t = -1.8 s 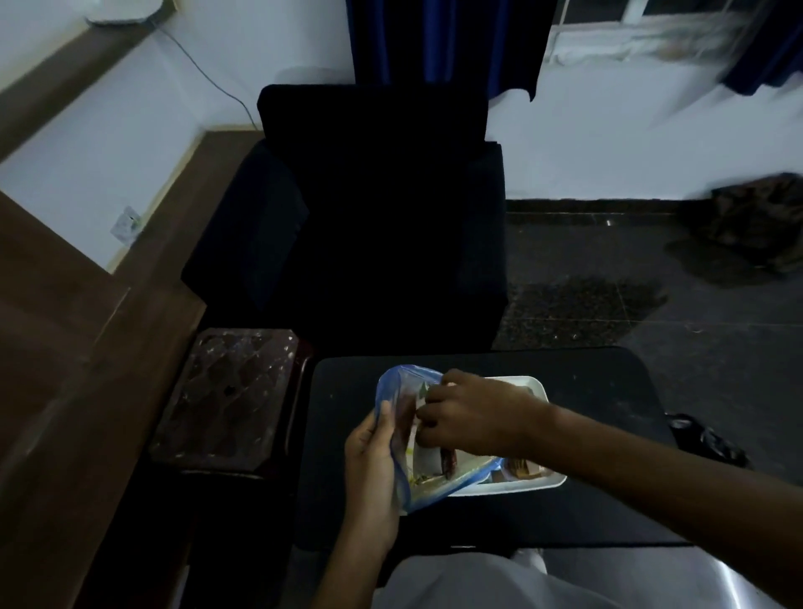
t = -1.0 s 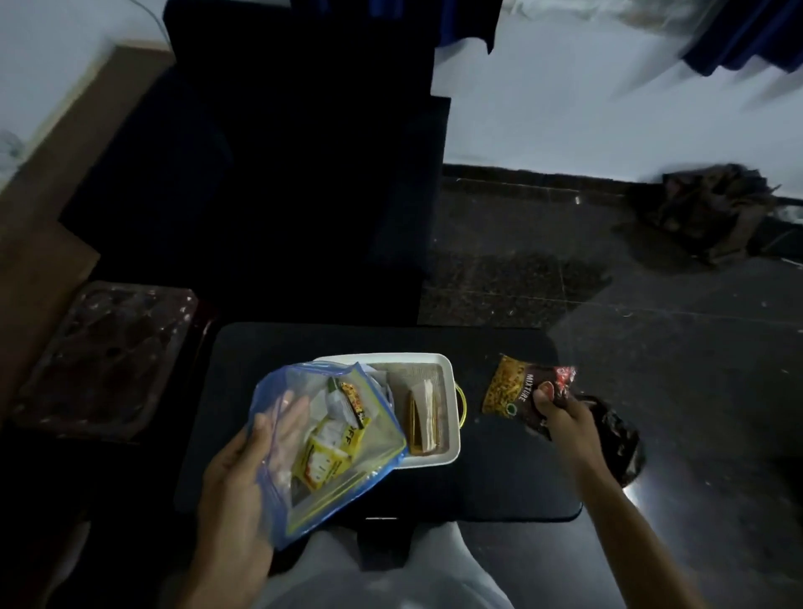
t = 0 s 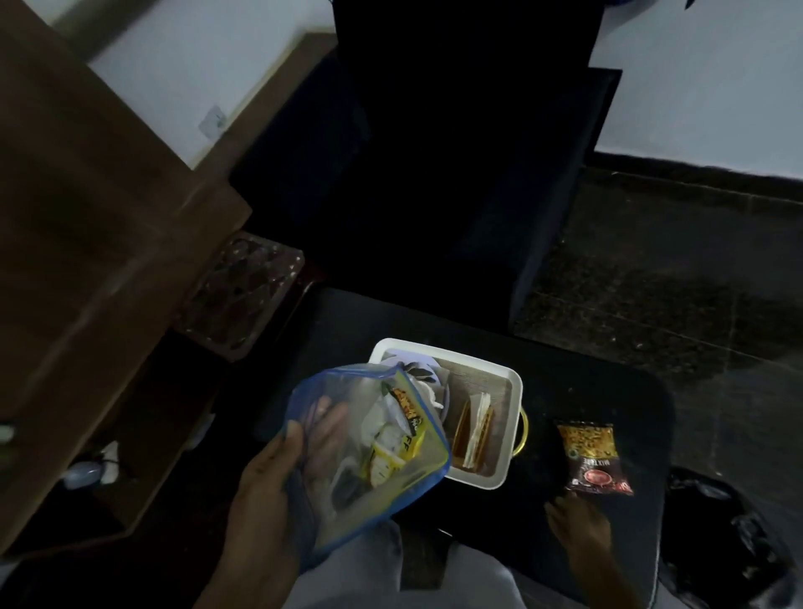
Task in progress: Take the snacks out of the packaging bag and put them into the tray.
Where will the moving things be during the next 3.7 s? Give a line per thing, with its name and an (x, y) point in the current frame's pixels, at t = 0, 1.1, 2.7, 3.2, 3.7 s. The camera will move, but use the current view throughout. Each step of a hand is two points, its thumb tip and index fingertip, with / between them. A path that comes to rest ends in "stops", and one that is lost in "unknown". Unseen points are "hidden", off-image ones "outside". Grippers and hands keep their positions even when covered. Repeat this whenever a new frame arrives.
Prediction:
clear zip bag with blue edge: (364, 452) (236, 405) (382, 439) (377, 443) (370, 447)
green snack packet: (401, 408) hidden (604, 416) (594, 418) (582, 421)
yellow Zoff soya chunks packet: (389, 460) (297, 410) (420, 440) (406, 442) (392, 444)
left hand: (291, 425)/(327, 407) (219, 357)/(245, 357) (332, 421)/(351, 404) unknown
right hand: (568, 503)/(565, 500) (323, 373)/(334, 369) (643, 425)/(630, 428) unknown

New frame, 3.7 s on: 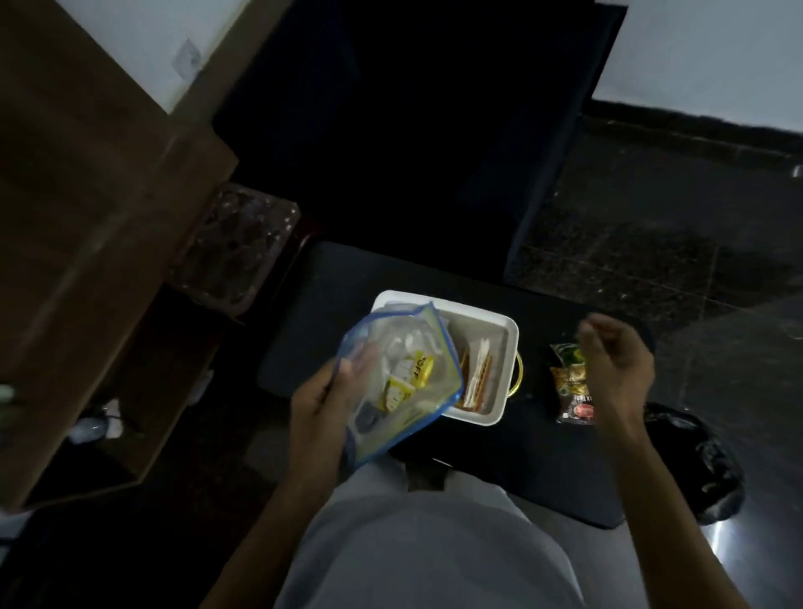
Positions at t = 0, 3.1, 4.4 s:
clear zip bag with blue edge: (395, 379) (410, 432) (417, 408)
yellow Zoff soya chunks packet: (408, 380) (555, 430) (555, 430)
left hand: (352, 359)/(373, 352) (389, 402)/(394, 387) (415, 392)/(405, 396)
right hand: (585, 328)/(588, 319) (513, 439)/(540, 381) (402, 436)/(451, 394)

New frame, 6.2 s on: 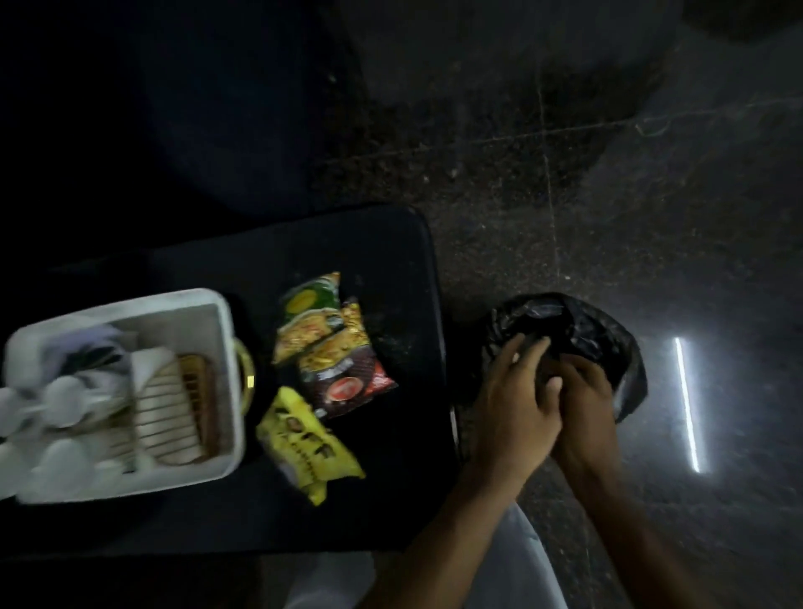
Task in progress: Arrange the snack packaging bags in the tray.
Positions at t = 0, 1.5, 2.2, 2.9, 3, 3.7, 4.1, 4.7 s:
green snack packet: (307, 318) (45, 299) (13, 315) (14, 329) stops
left hand: (554, 373)/(546, 331) (24, 324)/(24, 269) outside outside outside (211, 346)/(231, 308) (289, 408)/(290, 378) (269, 415)/(269, 410)
right hand: (541, 390)/(542, 367) outside outside/(21, 306) (12, 336)/(42, 303) (10, 334)/(37, 286) (275, 342)/(329, 302) (325, 390)/(355, 357) (268, 495)/(355, 437)

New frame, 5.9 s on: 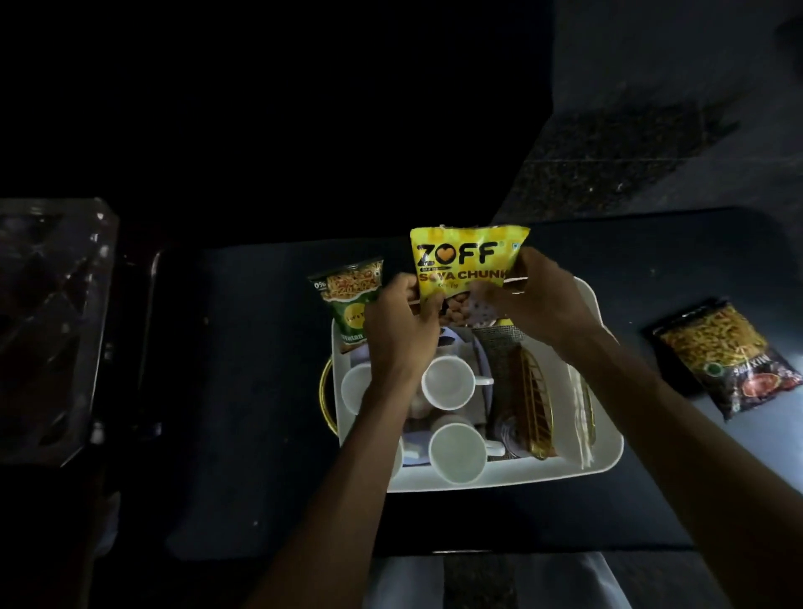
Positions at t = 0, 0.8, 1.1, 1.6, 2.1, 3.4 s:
dark red Haldiram's mixture packet: (728, 358) (728, 358) (728, 358) (728, 358) (736, 358) (593, 279)
yellow Zoff soya chunks packet: (465, 274) (471, 297) stops
left hand: (437, 289)/(427, 287) (446, 314)/(421, 294) (598, 352)/(581, 305) (739, 366)/(733, 327) (734, 394)/(716, 350) (558, 292)/(545, 274)
right hand: (472, 282)/(491, 266) (510, 298)/(547, 261) (618, 314)/(651, 276) (737, 380)/(759, 346) (757, 375)/(800, 351) (604, 296)/(612, 271)

